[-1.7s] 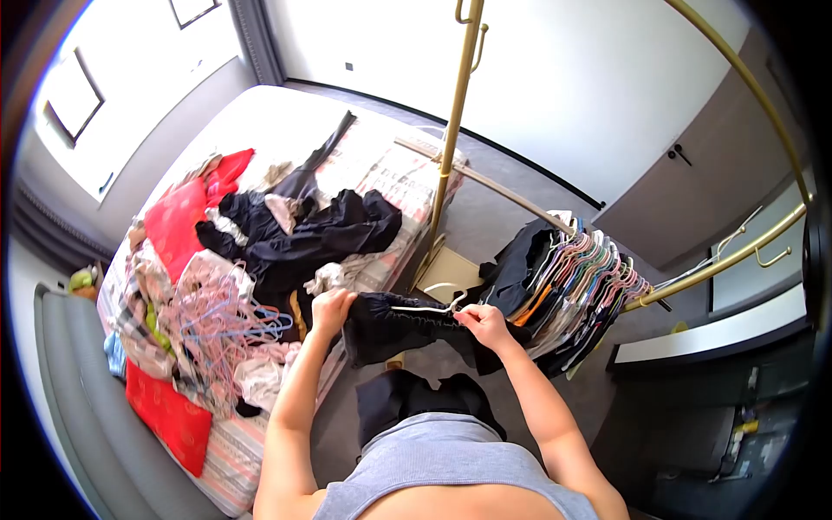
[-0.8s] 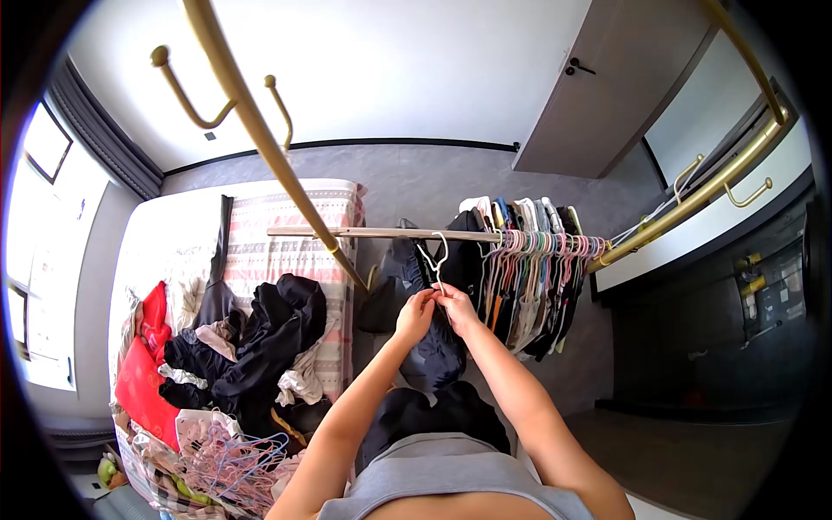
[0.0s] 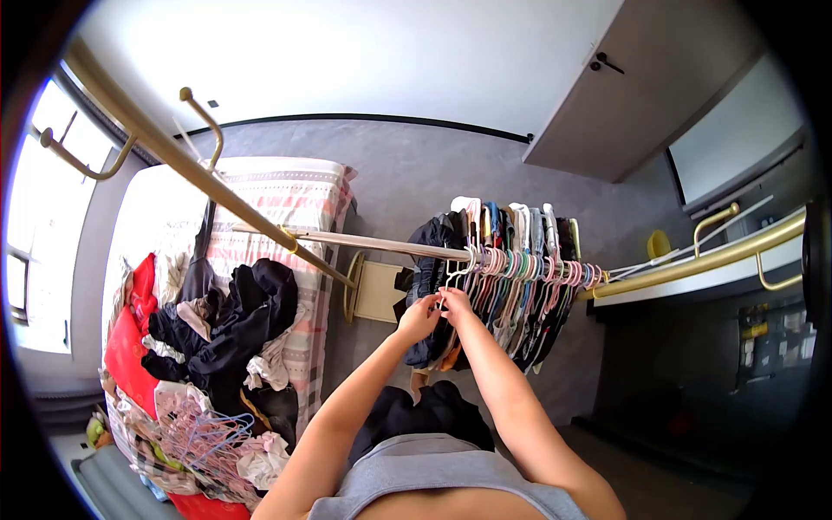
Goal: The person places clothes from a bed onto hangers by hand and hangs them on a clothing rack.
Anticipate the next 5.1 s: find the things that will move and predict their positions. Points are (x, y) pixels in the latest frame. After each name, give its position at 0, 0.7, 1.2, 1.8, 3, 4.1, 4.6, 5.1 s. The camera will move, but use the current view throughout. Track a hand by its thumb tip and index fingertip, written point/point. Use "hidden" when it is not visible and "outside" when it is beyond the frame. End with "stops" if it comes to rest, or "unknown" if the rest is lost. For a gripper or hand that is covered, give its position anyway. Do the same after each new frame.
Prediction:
dark navy shorts: (432, 279) (412, 291) stops
white hanger: (450, 279) (427, 279) stops
black top: (264, 296) (264, 296) (264, 296) (252, 322) (314, 445) (285, 518) (280, 477) (263, 472)
left hand: (439, 311)/(437, 297) (294, 381)/(295, 376) (217, 383)/(221, 384) (225, 369)/(224, 371) (281, 506)/(272, 494) outside outside (219, 503)/(222, 503)
right hand: (440, 288)/(438, 288) (314, 346)/(315, 341) (251, 404)/(253, 401) (224, 355)/(236, 354) (279, 493)/(271, 493) outside (226, 477)/(221, 476) (227, 427)/(229, 415)

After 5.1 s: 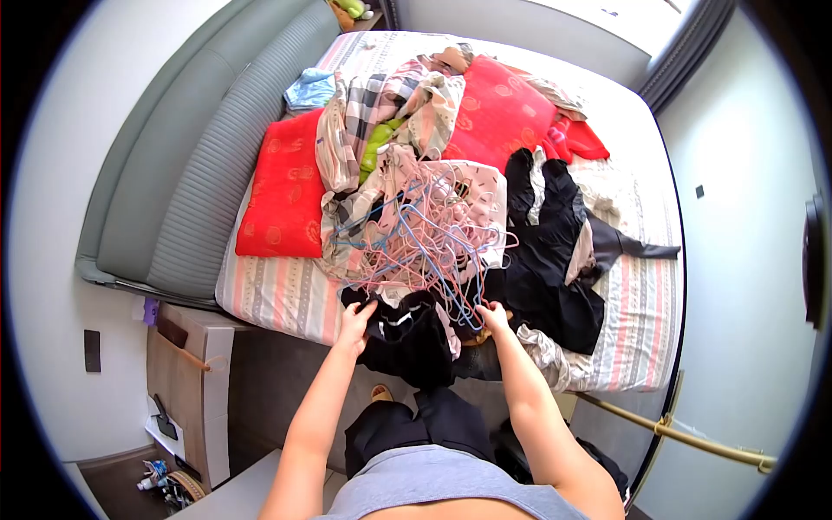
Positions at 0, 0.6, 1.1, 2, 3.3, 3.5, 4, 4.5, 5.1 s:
black top: (410, 338) (407, 328) (379, 342) (341, 376) (440, 431) (459, 433) (438, 431) (457, 429) (484, 452)
coral hanger: (442, 279) (451, 298) (378, 325) (370, 425) (489, 494) (501, 504) (533, 488) (499, 482) (527, 510)
left hand: (375, 303)/(371, 301) (369, 270)/(377, 283) (308, 302)/(329, 309) (315, 376)/(314, 370) (446, 486)/(443, 475) (459, 487)/(453, 482) (451, 485)/(444, 481) (428, 480)/(424, 479) (493, 486)/(503, 478)
right hand: (477, 306)/(487, 302) (503, 329)/(499, 326) (441, 363)/(440, 361) (369, 437)/(377, 434) (481, 481)/(480, 481) (531, 509)/(536, 505) (457, 510)/(468, 495) (533, 498)/(541, 492) outside/(534, 519)

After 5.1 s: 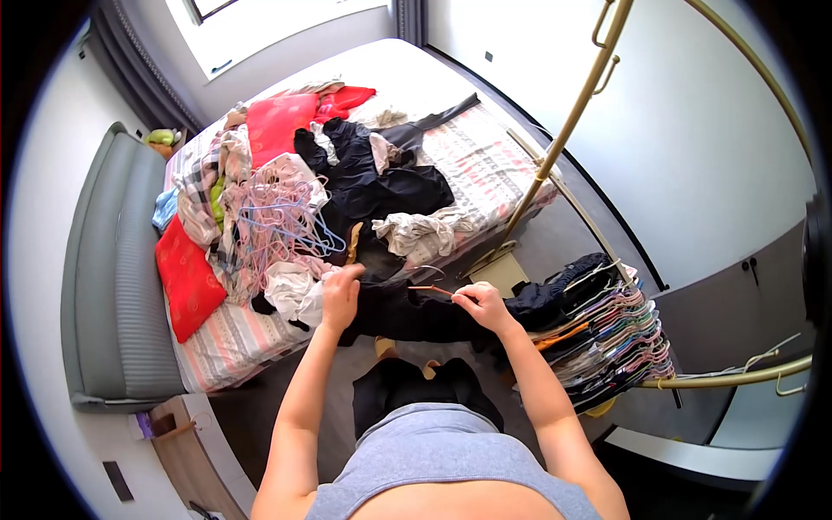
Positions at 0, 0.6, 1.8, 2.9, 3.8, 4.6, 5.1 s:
black top: (410, 316) (478, 306) (546, 268) (541, 280) stops
coral hanger: (429, 289) (511, 271) (588, 260) (587, 275) (587, 275) (587, 275) hidden
white patterned shirt: (422, 233) (422, 233) (422, 233) (422, 233) (427, 218) (381, 267) (349, 272)
left hand: (361, 282)/(358, 268) (418, 230)/(418, 231) (565, 264)/(573, 258) (441, 244)/(441, 240) (412, 201)/(414, 200) (326, 234)/(331, 236) (328, 265)/(322, 246)
right hand: (456, 298)/(457, 298) (535, 284)/(533, 287) (578, 263)/(574, 263) (495, 247)/(492, 243) (410, 212)/(418, 205) (400, 233)/(403, 227) (329, 249)/(320, 249)

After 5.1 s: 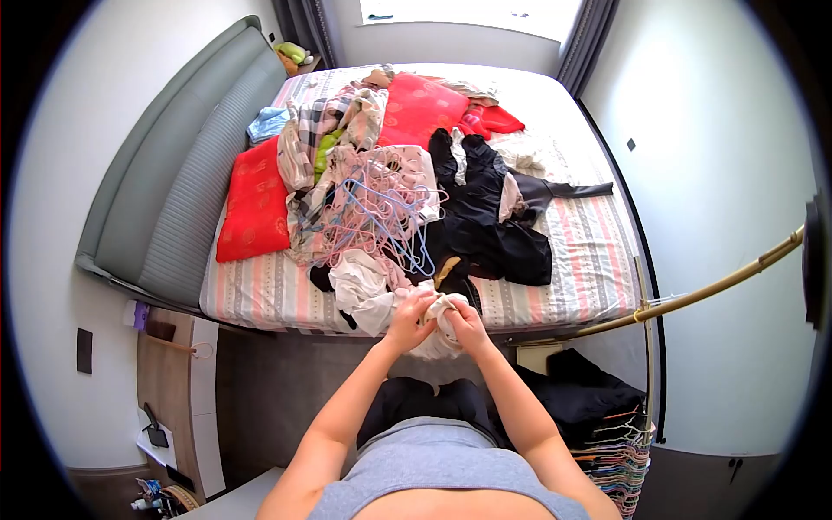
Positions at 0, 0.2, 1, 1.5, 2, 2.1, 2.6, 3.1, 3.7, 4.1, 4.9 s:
white patterned shirt: (437, 318) (418, 325) (335, 287) (331, 279) (334, 268) (336, 262) (330, 275) (345, 281) (364, 272) (396, 296) (479, 332)
light pink hanger: hidden hidden hidden (347, 242) (287, 217) (281, 221) (310, 266) (332, 270) (393, 264) (454, 279) (507, 304)
left hand: (433, 320)/(438, 299) (380, 297)/(383, 285) (279, 283)/(282, 274) (280, 277)/(278, 266) (287, 235)/(290, 239) (290, 224)/(292, 232) (294, 271)/(296, 265) (287, 264)/(293, 247) (374, 264)/(374, 255) (435, 281)/(432, 273) (476, 289)/(477, 282)
right hand: (445, 310)/(435, 303) (408, 295)/(399, 292) (350, 280)/(350, 278) (364, 244)/(370, 239) (312, 245)/(310, 241) (298, 264)/(293, 253) (316, 264)/(321, 261) (354, 272)/(356, 271) (417, 268)/(413, 274) (477, 285)/(480, 284) (531, 352)/(540, 350)

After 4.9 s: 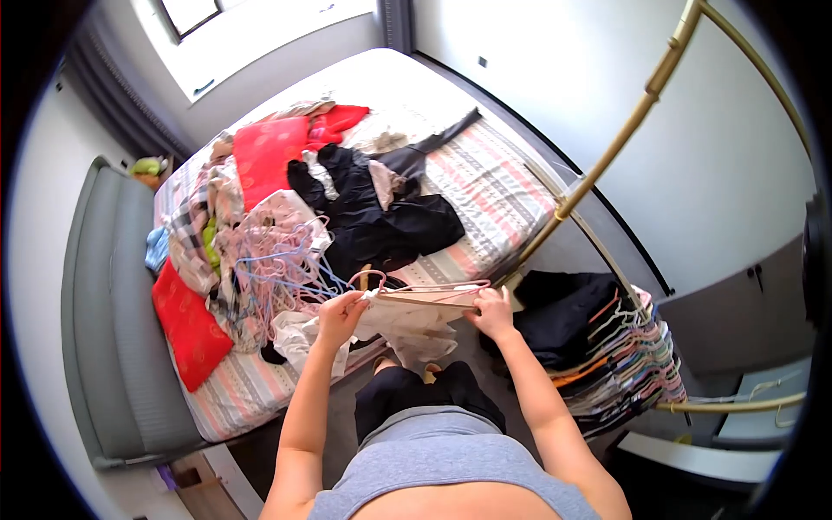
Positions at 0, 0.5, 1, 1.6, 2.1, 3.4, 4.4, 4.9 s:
white patterned shirt: (416, 322) (451, 294) (454, 285) (477, 307) (525, 324) (545, 302) (566, 302) (565, 307)
light pink hanger: (410, 291) (458, 273) (480, 266) (514, 289) (550, 302) (577, 279) (597, 300) (608, 297)
left hand: (365, 301)/(362, 295) (437, 264)/(438, 260) (439, 240)/(438, 238) (466, 235)/(470, 234) (536, 277)/(542, 275) (550, 298)/(553, 297) (581, 310)/(587, 308) (463, 286)/(465, 283)
right hand: (467, 315)/(475, 309) (471, 299)/(478, 291) (501, 277)/(506, 280) (522, 302)/(518, 315) (557, 300)/(551, 296) (581, 275)/(577, 274) (582, 308)/(582, 308) (501, 267)/(500, 258)

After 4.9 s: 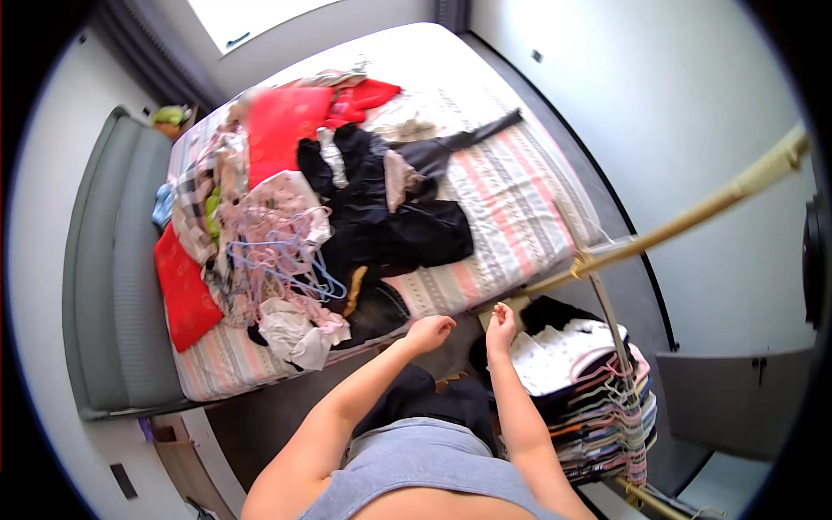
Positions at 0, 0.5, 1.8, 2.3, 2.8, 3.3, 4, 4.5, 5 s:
black trousers: (370, 237) (370, 237) (426, 286) (414, 319) (335, 341) (271, 343) (247, 325) (247, 316) (244, 335)
light blue hanger: (289, 266) (289, 266) (289, 266) (289, 266) (289, 266) (289, 266) (289, 266) (277, 264) (242, 296)
left hand: (448, 330)/(452, 325) (347, 237)/(348, 235) (402, 313)/(397, 301) (347, 342)/(342, 326) (306, 366)/(298, 355) (191, 335)/(191, 329) (213, 310)/(200, 303) (211, 307)/(213, 314) (193, 328)/(193, 328)
right hand: (496, 314)/(498, 304) (389, 272)/(386, 268) (446, 299)/(429, 292) (452, 314)/(432, 309) (322, 331)/(304, 332) (321, 340)/(324, 342) (294, 266)/(294, 262) (292, 249)/(299, 246) (243, 288)/(246, 285)

